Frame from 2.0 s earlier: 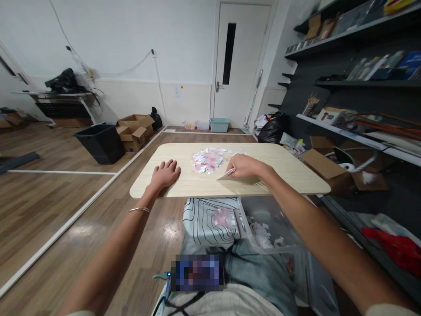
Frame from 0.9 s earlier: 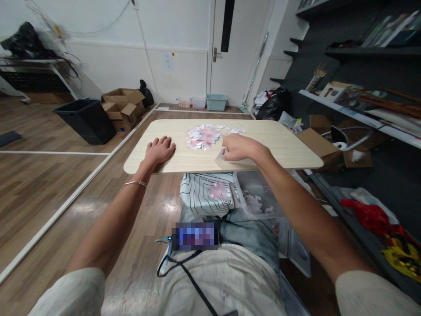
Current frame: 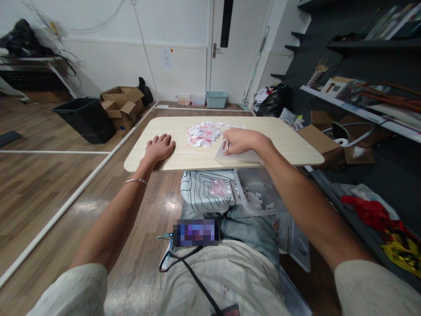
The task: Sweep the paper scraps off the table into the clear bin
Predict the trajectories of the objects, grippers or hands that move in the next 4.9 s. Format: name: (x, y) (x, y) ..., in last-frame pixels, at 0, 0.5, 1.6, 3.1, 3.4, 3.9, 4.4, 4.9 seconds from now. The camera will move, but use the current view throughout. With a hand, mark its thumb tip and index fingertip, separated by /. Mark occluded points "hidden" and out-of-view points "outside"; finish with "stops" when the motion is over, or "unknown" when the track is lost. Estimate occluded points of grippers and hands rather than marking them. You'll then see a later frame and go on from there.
white card: (234, 156) (233, 159) (235, 144) (240, 144) (240, 144) (240, 144) (239, 144) (233, 142)
right hand: (228, 154)/(224, 150) (228, 157)/(225, 155) (236, 145)/(235, 147) (233, 143)/(232, 137) (234, 142)/(233, 138) (233, 144)/(233, 138) (235, 143)/(232, 139) (236, 144)/(235, 146)

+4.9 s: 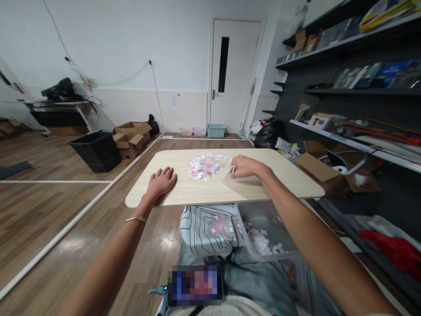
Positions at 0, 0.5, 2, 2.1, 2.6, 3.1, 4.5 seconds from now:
white card: (232, 175) (215, 170) (222, 183) (222, 185) (222, 192) (222, 193) (276, 193)
right hand: (234, 176)/(234, 179) (218, 174)/(219, 173) (228, 184)/(232, 188) (227, 185)/(230, 189) (229, 193)/(231, 198) (228, 195)/(231, 200) (268, 190)/(275, 193)

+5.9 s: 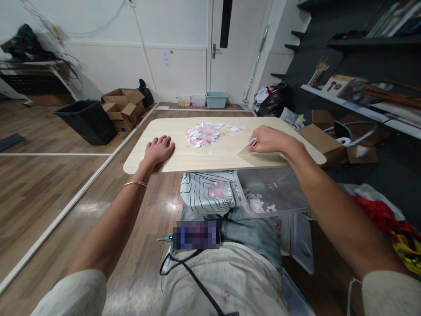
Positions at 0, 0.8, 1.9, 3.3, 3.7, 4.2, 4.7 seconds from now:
white card: (250, 147) (238, 148) (222, 143) (265, 161) (266, 149) (252, 155) (255, 163)
right hand: (250, 150)/(252, 152) (241, 149)/(243, 152) (224, 147)/(231, 145) (266, 164)/(268, 165) (260, 154)/(272, 156) (244, 161)/(257, 161) (259, 164)/(260, 170)

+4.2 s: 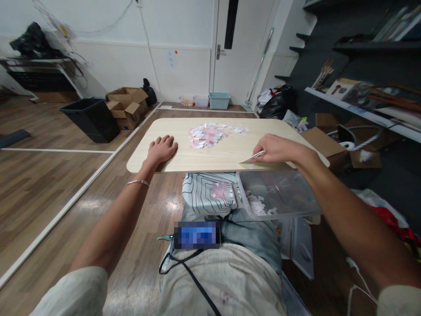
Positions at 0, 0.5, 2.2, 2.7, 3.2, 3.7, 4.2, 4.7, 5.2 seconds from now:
white card: (255, 157) (258, 164) (256, 149) (253, 140) (247, 145) (245, 152) (251, 152) stops
right hand: (247, 163)/(259, 163) (261, 166)/(263, 173) (255, 151)/(252, 155) (248, 137)/(264, 147) (234, 149)/(265, 147) (226, 154)/(250, 147) (232, 144)/(237, 146) (243, 141)/(243, 143) (245, 141)/(241, 142)

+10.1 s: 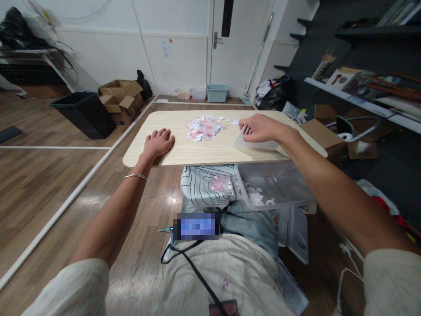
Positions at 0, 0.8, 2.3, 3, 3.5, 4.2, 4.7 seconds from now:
white card: (254, 143) (254, 144) (252, 146) (252, 146) (244, 145) (233, 150) (223, 140)
right hand: (244, 138)/(240, 136) (244, 137)/(242, 136) (240, 138)/(239, 137) (242, 138)/(239, 139) (233, 134)/(230, 138) (229, 145)/(228, 151) (219, 132)/(220, 139)

